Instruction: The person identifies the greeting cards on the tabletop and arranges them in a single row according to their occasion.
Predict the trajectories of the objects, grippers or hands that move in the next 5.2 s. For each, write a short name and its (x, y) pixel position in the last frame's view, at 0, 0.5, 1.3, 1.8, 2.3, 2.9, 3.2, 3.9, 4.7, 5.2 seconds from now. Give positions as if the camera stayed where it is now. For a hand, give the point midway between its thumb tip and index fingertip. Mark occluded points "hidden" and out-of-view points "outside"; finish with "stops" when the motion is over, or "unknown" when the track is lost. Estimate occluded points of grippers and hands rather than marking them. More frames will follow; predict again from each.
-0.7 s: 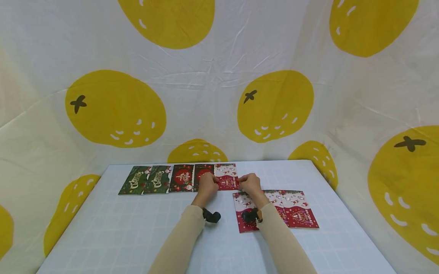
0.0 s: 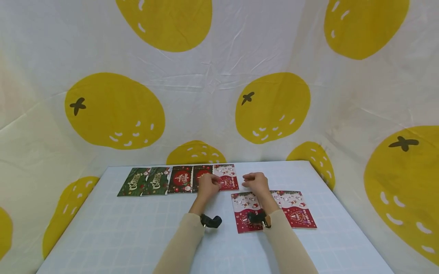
left hand: (220, 184) (230, 193) (234, 203) (232, 202) (232, 202) (235, 202) (236, 202) (232, 200) (230, 198) (232, 195)
right hand: (243, 182) (252, 187) (258, 196) (258, 197) (257, 198) (256, 200) (256, 199) (256, 195) (251, 195) (252, 193)

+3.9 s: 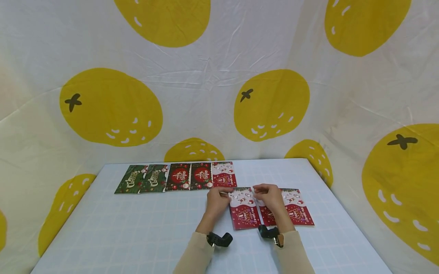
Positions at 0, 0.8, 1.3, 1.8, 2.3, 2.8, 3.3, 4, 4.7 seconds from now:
red and white Christmas card: (244, 208) (242, 205) (243, 203) (249, 194) (251, 192) (245, 186) (237, 182) (235, 181) (239, 180)
right hand: (255, 193) (249, 193) (250, 191) (260, 185) (264, 182) (256, 184) (249, 190) (247, 191) (251, 190)

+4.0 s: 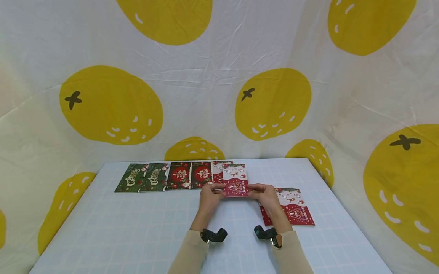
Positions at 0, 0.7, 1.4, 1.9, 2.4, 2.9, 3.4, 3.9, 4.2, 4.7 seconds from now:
red and white Christmas card: (235, 180) (239, 179) (245, 170) stops
left hand: (224, 192) (229, 191) (236, 180) (238, 180) stops
right hand: (248, 191) (252, 189) (258, 180) stops

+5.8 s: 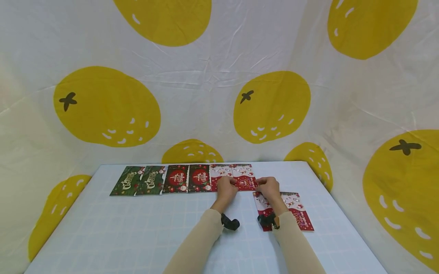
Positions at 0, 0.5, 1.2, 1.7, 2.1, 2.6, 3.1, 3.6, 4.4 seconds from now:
left hand: (237, 186) (239, 185) (255, 192) (258, 198) (258, 200) (258, 200) (260, 201) (255, 200) (253, 197)
right hand: (256, 185) (258, 184) (268, 186) (277, 192) (278, 194) (277, 195) (277, 195) (278, 195) (275, 192)

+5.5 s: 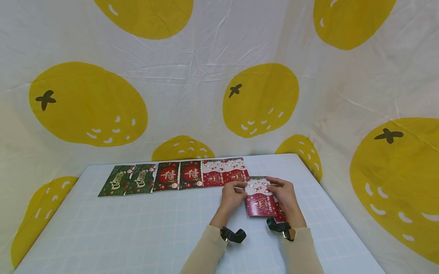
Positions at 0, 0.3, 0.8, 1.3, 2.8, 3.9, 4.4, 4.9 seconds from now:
red and white Christmas card: (259, 196) (263, 193) (265, 191) (257, 183) (250, 178) (256, 168) stops
left hand: (247, 192) (251, 196) (253, 199) (246, 194) (242, 189) (246, 177) stops
right hand: (268, 182) (275, 180) (278, 180) (270, 180) (264, 186) (271, 175) stops

